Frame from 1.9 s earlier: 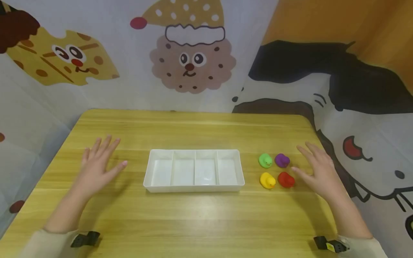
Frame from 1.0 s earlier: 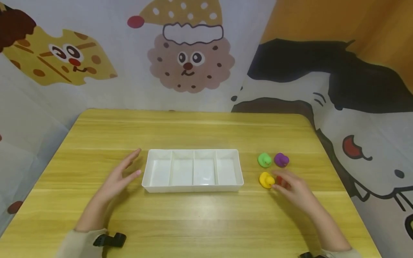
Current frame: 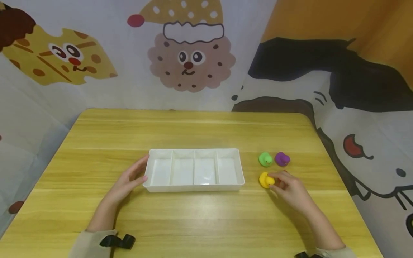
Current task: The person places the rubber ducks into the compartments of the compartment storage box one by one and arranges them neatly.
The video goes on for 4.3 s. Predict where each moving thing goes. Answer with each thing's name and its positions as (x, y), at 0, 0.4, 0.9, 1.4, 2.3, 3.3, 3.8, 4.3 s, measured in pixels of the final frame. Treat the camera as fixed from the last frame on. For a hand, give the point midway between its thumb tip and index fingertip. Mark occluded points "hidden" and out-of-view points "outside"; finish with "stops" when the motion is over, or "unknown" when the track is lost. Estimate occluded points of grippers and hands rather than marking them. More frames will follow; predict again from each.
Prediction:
yellow rubber duck: (267, 180) (265, 178) (262, 173) (246, 166) (199, 164) (162, 167) (158, 169) (160, 170)
right hand: (271, 183) (270, 181) (266, 177) (250, 170) (200, 165) (160, 167) (157, 169) (157, 169)

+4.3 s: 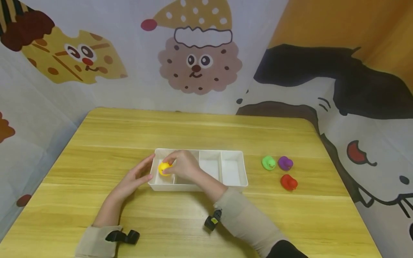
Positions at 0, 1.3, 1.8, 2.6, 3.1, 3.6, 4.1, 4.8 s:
right hand: (163, 168) (163, 168) (167, 166) (192, 166) (220, 171) (251, 175) (280, 177) (296, 183)

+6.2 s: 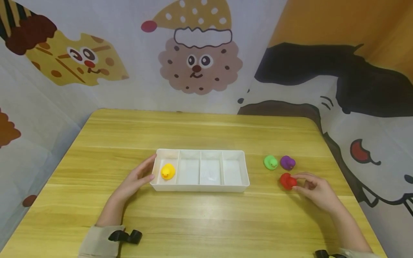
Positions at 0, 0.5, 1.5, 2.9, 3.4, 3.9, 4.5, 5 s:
red rubber duck: (288, 181) (283, 177) (256, 169) (207, 166) (194, 167) (191, 166) (190, 168) (188, 170)
right hand: (295, 184) (290, 181) (263, 173) (210, 168) (196, 168) (191, 167) (189, 169) (188, 172)

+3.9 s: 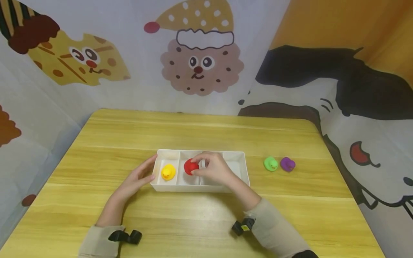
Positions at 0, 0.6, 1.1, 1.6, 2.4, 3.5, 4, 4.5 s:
right hand: (192, 168) (190, 169) (188, 172) (188, 173) (205, 165) (264, 166) (285, 168) (294, 166)

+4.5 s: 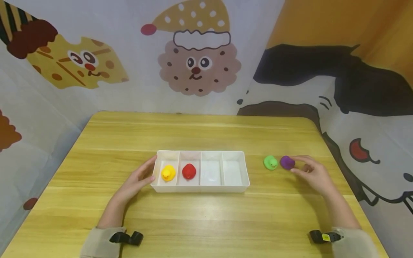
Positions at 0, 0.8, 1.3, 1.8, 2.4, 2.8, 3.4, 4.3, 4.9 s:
purple rubber duck: (287, 163) (288, 163) (288, 164) (288, 162) (279, 161) (266, 161) (247, 162) (222, 166) (214, 168)
right hand: (293, 164) (293, 163) (293, 163) (293, 162) (284, 162) (271, 163) (251, 165) (224, 167) (215, 169)

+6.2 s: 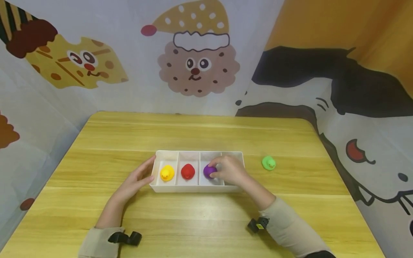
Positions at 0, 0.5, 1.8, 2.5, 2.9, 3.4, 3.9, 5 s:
right hand: (210, 172) (212, 170) (253, 164) (270, 164) stops

